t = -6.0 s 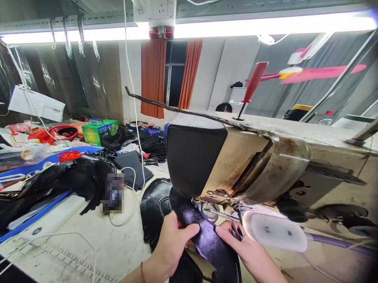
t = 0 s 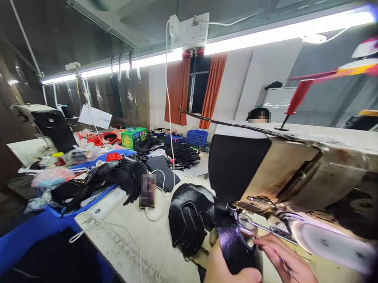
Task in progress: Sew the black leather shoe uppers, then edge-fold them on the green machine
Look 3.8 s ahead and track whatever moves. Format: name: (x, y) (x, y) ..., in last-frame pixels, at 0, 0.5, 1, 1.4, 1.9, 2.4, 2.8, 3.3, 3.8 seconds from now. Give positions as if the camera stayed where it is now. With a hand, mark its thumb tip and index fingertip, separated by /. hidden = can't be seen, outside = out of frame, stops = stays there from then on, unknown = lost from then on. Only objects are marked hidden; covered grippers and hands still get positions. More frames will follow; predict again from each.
black leather shoe upper: (235, 245) (237, 249) (243, 260) (246, 256) (230, 243) (232, 241) (237, 243) (236, 246) (222, 228)
small metal thread snips: (286, 267) (283, 262) (284, 253) (282, 248) (278, 266) (284, 259) (282, 255) (274, 262) hidden
left hand: (255, 278)/(234, 238) (247, 271)/(230, 239) (249, 271)/(230, 240) (245, 251)/(236, 231) (228, 233)/(229, 223) (242, 249)/(231, 237) (240, 235)/(234, 227) (236, 233)/(232, 223) (234, 244)/(231, 235)
right hand: (261, 251)/(252, 245) (257, 254)/(252, 253) (265, 254)/(267, 257) (263, 249)/(264, 250) (249, 248)/(253, 260) (257, 244)/(260, 252) (257, 241)/(259, 251) (247, 241)/(244, 247) unknown

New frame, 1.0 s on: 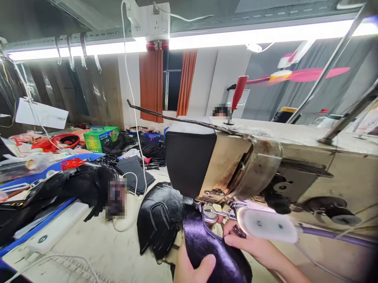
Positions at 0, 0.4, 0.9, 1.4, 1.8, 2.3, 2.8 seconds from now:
black leather shoe upper: (208, 248) (210, 243) (197, 235) (199, 232) (203, 233) (201, 237) (190, 223)
small metal thread snips: (238, 231) (237, 228) (234, 244) (238, 237) (236, 234) (231, 242) hidden
left hand: (213, 257)/(199, 230) (208, 240)/(202, 222) (194, 227)/(195, 215) (206, 238)/(199, 228) (204, 226)/(200, 218) (201, 225)/(199, 215) (199, 236)/(197, 227)
right hand: (225, 237)/(226, 238) (223, 232)/(224, 233) (213, 234)/(216, 244) (218, 230)/(221, 236) (218, 227)/(221, 235) (210, 230)/(209, 234) unknown

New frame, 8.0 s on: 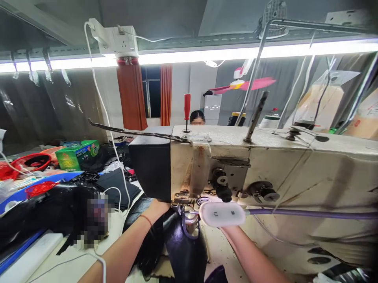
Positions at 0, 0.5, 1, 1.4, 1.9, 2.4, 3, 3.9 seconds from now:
black leather shoe upper: (184, 250) (184, 250) (190, 249) (191, 247) (184, 246) (172, 234) (182, 235) (172, 228)
small metal thread snips: hidden (225, 248) (214, 237) (216, 230) (214, 230) (207, 239) (217, 228) (203, 246)

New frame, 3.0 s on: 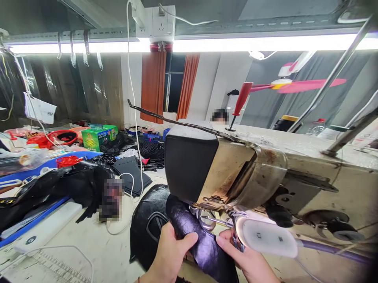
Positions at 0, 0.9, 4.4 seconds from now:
black leather shoe upper: (198, 240) (187, 230) hidden
small metal thread snips: (237, 243) (220, 258) hidden
left hand: (199, 231)/(195, 225) (195, 241)/(193, 232) unknown
right hand: (218, 237)/(222, 240) (201, 244)/(198, 253) (230, 203)/(229, 198)

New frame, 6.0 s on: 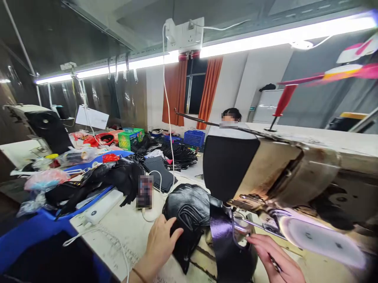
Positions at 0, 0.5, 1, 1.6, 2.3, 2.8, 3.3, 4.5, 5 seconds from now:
black leather shoe upper: (230, 250) (234, 252) (237, 256) (238, 250) (221, 234) (232, 240) (231, 242) (210, 202) (212, 203)
small metal thread snips: (275, 264) (274, 260) (278, 258) (272, 250) (262, 256) (272, 253) (265, 255) hidden hidden
right hand: (255, 249)/(246, 242) (254, 252)/(257, 265) (260, 256)/(254, 256) (252, 246)/(255, 251) (237, 243)/(239, 253) (248, 236)/(248, 245) (242, 235)/(242, 247) unknown

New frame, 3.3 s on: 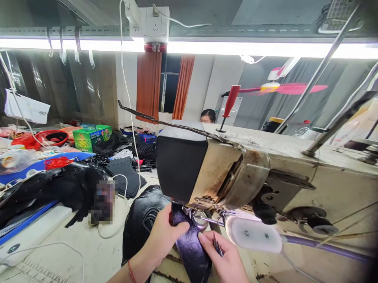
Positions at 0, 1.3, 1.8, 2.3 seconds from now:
black leather shoe upper: (190, 242) (173, 203) (175, 204) (150, 247)
small metal thread snips: (217, 247) hidden hidden (178, 270)
left hand: (187, 225)/(188, 211) (185, 216)/(183, 214) (189, 214)/(185, 210) (155, 251)/(157, 245)

